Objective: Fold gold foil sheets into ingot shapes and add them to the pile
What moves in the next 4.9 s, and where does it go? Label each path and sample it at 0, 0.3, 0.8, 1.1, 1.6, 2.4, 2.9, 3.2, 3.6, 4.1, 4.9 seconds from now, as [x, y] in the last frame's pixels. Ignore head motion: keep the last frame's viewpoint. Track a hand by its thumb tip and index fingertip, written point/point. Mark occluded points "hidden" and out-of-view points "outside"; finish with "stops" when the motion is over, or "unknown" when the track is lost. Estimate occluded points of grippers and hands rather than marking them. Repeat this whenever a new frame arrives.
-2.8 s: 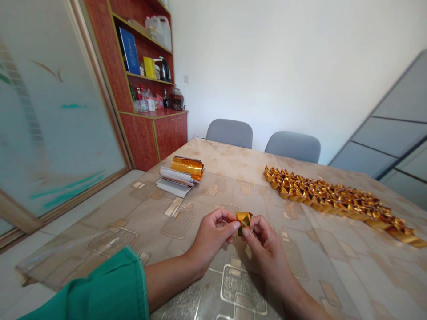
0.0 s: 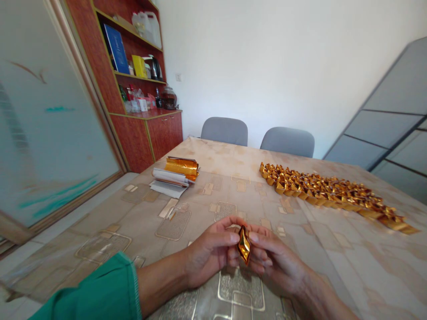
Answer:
gold foil ingot: [244, 244] [241, 243] [238, 244] [241, 239] [242, 223] [243, 231] [237, 238] [239, 238] [235, 237] [241, 230] [232, 224]
left hand: [243, 239]/[244, 229] [245, 236]/[241, 230] [244, 232]/[242, 233] [244, 237]/[244, 225] [236, 224]/[239, 213] [241, 228]/[240, 219] [241, 229]/[239, 226] [239, 229]/[240, 224] [241, 235]/[240, 227] [238, 230]/[241, 224] [232, 218]/[231, 220]
right hand: [248, 235]/[243, 240] [246, 234]/[243, 242] [245, 237]/[242, 242] [248, 236]/[240, 236] [251, 231]/[244, 222] [248, 231]/[239, 229] [246, 231]/[242, 237] [248, 232]/[244, 236] [244, 235]/[240, 236] [249, 229]/[244, 233] [245, 228]/[241, 219]

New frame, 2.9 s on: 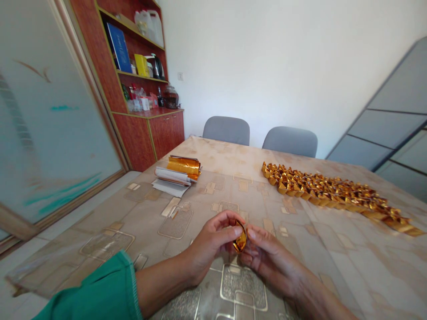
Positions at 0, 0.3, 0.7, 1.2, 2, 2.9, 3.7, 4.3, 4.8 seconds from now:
gold foil ingot: [240, 237] [242, 238] [238, 237] [244, 230] [234, 224] [249, 220] [408, 235] [396, 225] hidden
left hand: [243, 229]/[242, 225] [242, 229]/[243, 223] [243, 235]/[243, 227] [241, 229]/[244, 224] [235, 218]/[233, 219] [239, 229]/[238, 221] [238, 226]/[235, 219] [237, 227]/[236, 222] [181, 172]/[192, 165]
right hand: [249, 231]/[244, 237] [251, 232]/[247, 236] [246, 235]/[242, 236] [252, 229]/[247, 233] [248, 228]/[244, 219] [253, 223]/[248, 223] [399, 235]/[397, 237] [388, 216]/[383, 221] [320, 205]/[317, 201]

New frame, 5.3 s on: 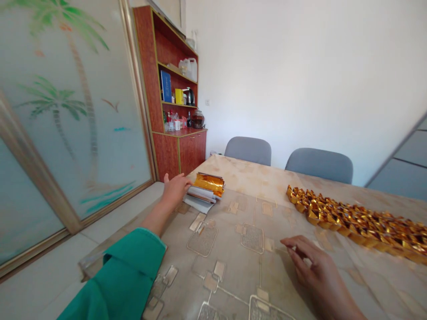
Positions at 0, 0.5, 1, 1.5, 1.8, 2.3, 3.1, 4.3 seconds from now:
gold foil sheet with white back: hidden [208, 183] [262, 249] [279, 262] [268, 270] [271, 264] [265, 260] [272, 258]
left hand: [188, 184]/[193, 187] [193, 179]/[197, 180] [257, 252]/[255, 262] [270, 308]/[281, 252] [268, 317]/[281, 282] [254, 267]/[248, 273] [245, 257]/[254, 242] [246, 265]/[260, 268]
right hand: [289, 248]/[280, 248] [294, 242]/[287, 239] [295, 258]/[296, 217] [300, 276]/[294, 277] [297, 301]/[283, 290] [296, 277]/[295, 292] [283, 260]/[292, 271] [294, 290]/[282, 279]

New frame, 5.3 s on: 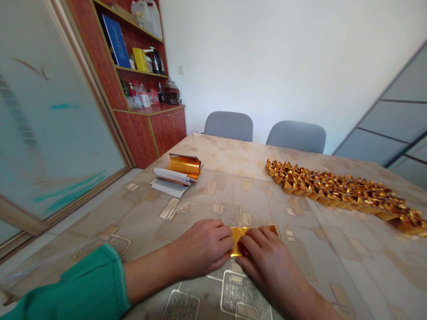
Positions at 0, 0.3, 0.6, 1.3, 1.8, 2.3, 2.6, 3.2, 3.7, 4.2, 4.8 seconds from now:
gold foil sheet with white back: [243, 240] [244, 239] [250, 235] [244, 234] [244, 235] [241, 235] [247, 236] [251, 264] [251, 268] [244, 244] [242, 241]
left hand: [231, 252]/[226, 252] [233, 256]/[229, 250] [227, 241]/[229, 244] [228, 229]/[225, 229] [231, 228]/[227, 226] [230, 225]/[226, 222] [240, 246]/[241, 245] [241, 247]/[238, 240] [238, 246]/[235, 238] [246, 288]/[243, 269] [229, 248]/[229, 251]
right hand: [238, 257]/[241, 254] [239, 253]/[239, 253] [241, 252]/[238, 251] [245, 240]/[245, 251] [248, 239]/[247, 248] [247, 242]/[241, 233] [245, 241]/[242, 237] [252, 240]/[252, 245] [246, 234]/[238, 223] [253, 230]/[256, 233] [249, 270]/[234, 253]

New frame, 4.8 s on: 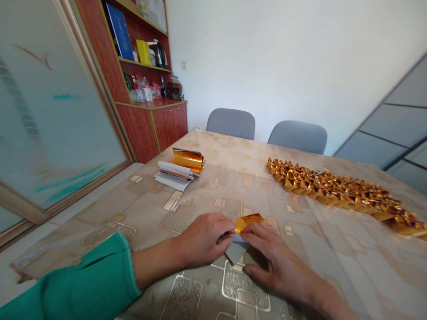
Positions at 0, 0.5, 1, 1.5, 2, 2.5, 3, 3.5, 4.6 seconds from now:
left hand: [231, 239]/[230, 242] [233, 275]/[229, 253] [222, 243]/[218, 245] [226, 241]/[226, 243] [236, 251]/[230, 252] [240, 248]/[237, 246] [241, 241]/[241, 236] [238, 241]/[244, 232] [237, 228]/[235, 236]
right hand: [249, 259]/[235, 243] [241, 252]/[241, 258] [240, 240]/[243, 250] [240, 239]/[242, 245] [249, 240]/[249, 228] [248, 243]/[244, 231] [248, 226]/[246, 229] [255, 226]/[251, 229] [263, 234]/[261, 242]

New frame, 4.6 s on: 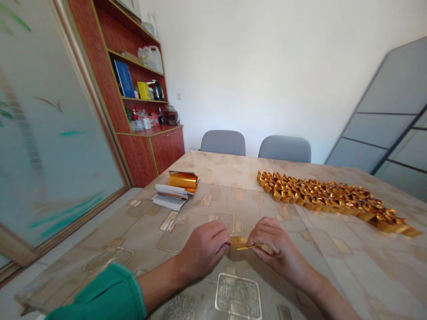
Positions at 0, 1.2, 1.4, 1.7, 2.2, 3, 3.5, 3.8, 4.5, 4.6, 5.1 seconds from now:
gold foil sheet with white back: [240, 244] [236, 265] [236, 265] [237, 259] [232, 255] [231, 252] [232, 255] [232, 257] [236, 252] [236, 251] [229, 259]
left hand: [227, 240]/[227, 249] outside/[241, 274] outside/[237, 277] [225, 303]/[238, 265] [221, 288]/[232, 267] [219, 275]/[231, 266] [222, 275]/[230, 270] [220, 279]/[231, 271] [219, 278]/[233, 267] [219, 278]/[233, 268] [213, 289]/[229, 267]
right hand: [250, 243]/[249, 251] [250, 277]/[239, 266] [254, 276]/[242, 265] [248, 268]/[244, 266] [242, 254]/[242, 259] [234, 247]/[237, 250] [235, 247]/[235, 245] [235, 248]/[238, 251] [244, 233]/[245, 238] [244, 233]/[244, 239] [232, 247]/[234, 246]

